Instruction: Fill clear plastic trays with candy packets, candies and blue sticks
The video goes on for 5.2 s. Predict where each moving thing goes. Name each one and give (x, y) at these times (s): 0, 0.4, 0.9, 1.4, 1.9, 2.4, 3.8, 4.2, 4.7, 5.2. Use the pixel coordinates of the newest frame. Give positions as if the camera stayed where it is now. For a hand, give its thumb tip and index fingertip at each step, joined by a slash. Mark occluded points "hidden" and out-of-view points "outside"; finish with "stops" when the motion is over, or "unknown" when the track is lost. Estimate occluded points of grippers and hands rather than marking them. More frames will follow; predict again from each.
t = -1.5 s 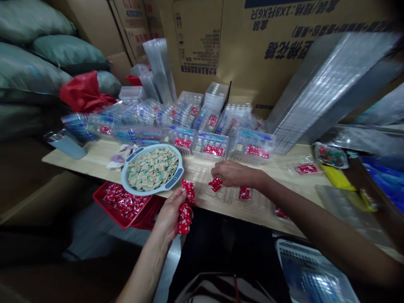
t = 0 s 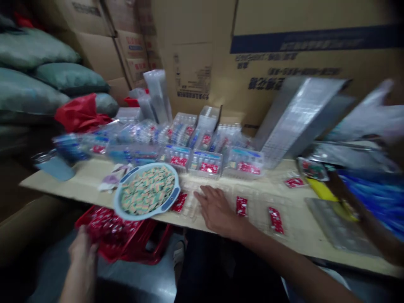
blue and teal stick: hidden hidden hidden hidden (242, 197) (199, 198) stops
blue and teal stick: hidden hidden hidden outside (258, 207) (252, 215) (258, 204) stops
right hand: (201, 209)/(193, 194) (286, 197)/(281, 179) (387, 214)/(401, 195) outside (246, 204)/(241, 207) (240, 213)/(241, 219) (284, 198)/(279, 192) (315, 208)/(307, 194) (376, 207)/(382, 205) (381, 199)/(378, 197)

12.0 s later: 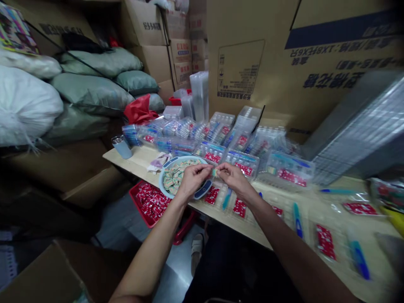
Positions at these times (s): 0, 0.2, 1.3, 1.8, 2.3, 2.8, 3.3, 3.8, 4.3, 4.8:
small green and beige candy: (213, 171) (222, 170) hidden hidden hidden hidden hidden hidden hidden hidden
left hand: (214, 170)/(214, 168) (224, 174)/(222, 169) (217, 176)/(222, 179) (217, 180)/(221, 183) (217, 180)/(219, 181) (201, 173)/(203, 169) (189, 168)/(189, 166) (184, 167)/(183, 163) (186, 167)/(186, 163) (182, 165)/(182, 160)
right hand: (215, 172)/(216, 172) (222, 172)/(221, 171) (238, 209)/(225, 200) (238, 212)/(224, 203) (240, 213)/(224, 202) (237, 208)/(223, 199) (204, 173)/(197, 166) (194, 166)/(190, 164) (190, 167)/(188, 168) (191, 168)/(184, 161)

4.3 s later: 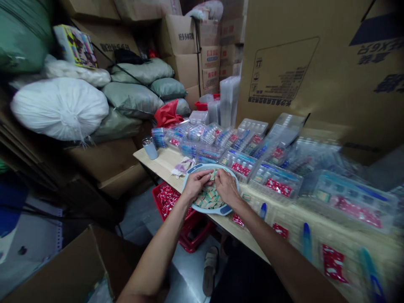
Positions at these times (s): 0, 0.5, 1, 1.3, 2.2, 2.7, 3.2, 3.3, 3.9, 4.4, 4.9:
small green and beige candy: hidden hidden hidden hidden (207, 173) (208, 175) (212, 176) (212, 176) (219, 176) (230, 175) (269, 188)
left hand: (213, 176)/(213, 171) (209, 173)/(208, 168) (207, 172)/(205, 168) (206, 172)/(205, 167) (206, 173)/(205, 167) (209, 173)/(206, 171) (211, 176)/(211, 171) (211, 177)/(212, 170) (222, 175)/(221, 169) (233, 179)/(235, 175) (264, 186)/(266, 183)
right hand: (216, 176)/(214, 177) (218, 178)/(210, 168) (214, 183)/(207, 168) (216, 182)/(208, 169) (215, 179)/(210, 174) (220, 175)/(217, 179) (217, 176)/(213, 179) (216, 176)/(213, 179) (223, 190)/(218, 171) (232, 192)/(228, 172) (291, 247)/(271, 231)

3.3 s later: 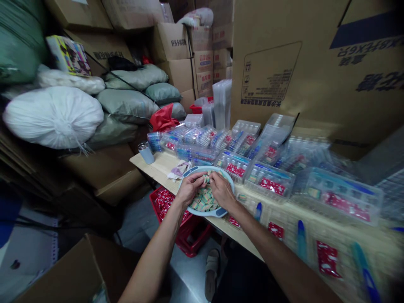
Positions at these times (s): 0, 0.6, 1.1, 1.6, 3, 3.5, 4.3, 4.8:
small green and beige candy: (206, 178) (213, 178) (224, 176) (263, 189) hidden hidden (276, 216) (276, 216)
left hand: (206, 179)/(207, 173) (216, 177)/(215, 171) (227, 181)/(228, 176) (257, 187)/(259, 183) (275, 219)/(276, 220) (271, 223)/(268, 225) (228, 202)/(233, 197) (202, 189)/(208, 186)
right hand: (211, 178)/(208, 182) (218, 192)/(212, 173) (226, 194)/(222, 173) (285, 245)/(266, 230) unknown

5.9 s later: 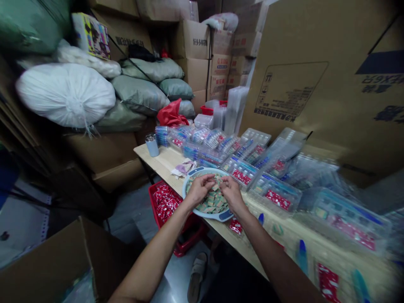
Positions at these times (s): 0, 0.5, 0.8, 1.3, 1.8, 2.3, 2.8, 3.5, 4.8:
small green and beige candy: hidden (215, 182) (216, 181) (217, 181) (218, 185) (215, 180) (214, 181) (314, 229) hidden
left hand: (216, 184)/(217, 176) (216, 183)/(214, 178) (216, 182)/(213, 179) (215, 179)/(215, 180) (219, 184)/(216, 183) (217, 181)/(215, 176) (215, 181)/(214, 176) (323, 236)/(317, 230) (328, 262)/(329, 262)
right hand: (219, 182)/(219, 180) (216, 184)/(215, 183) (217, 183)/(216, 184) (217, 183)/(216, 183) (219, 182)/(218, 181) (219, 183)/(216, 175) (219, 185)/(210, 178) (319, 295)/(309, 262) outside/(307, 282)

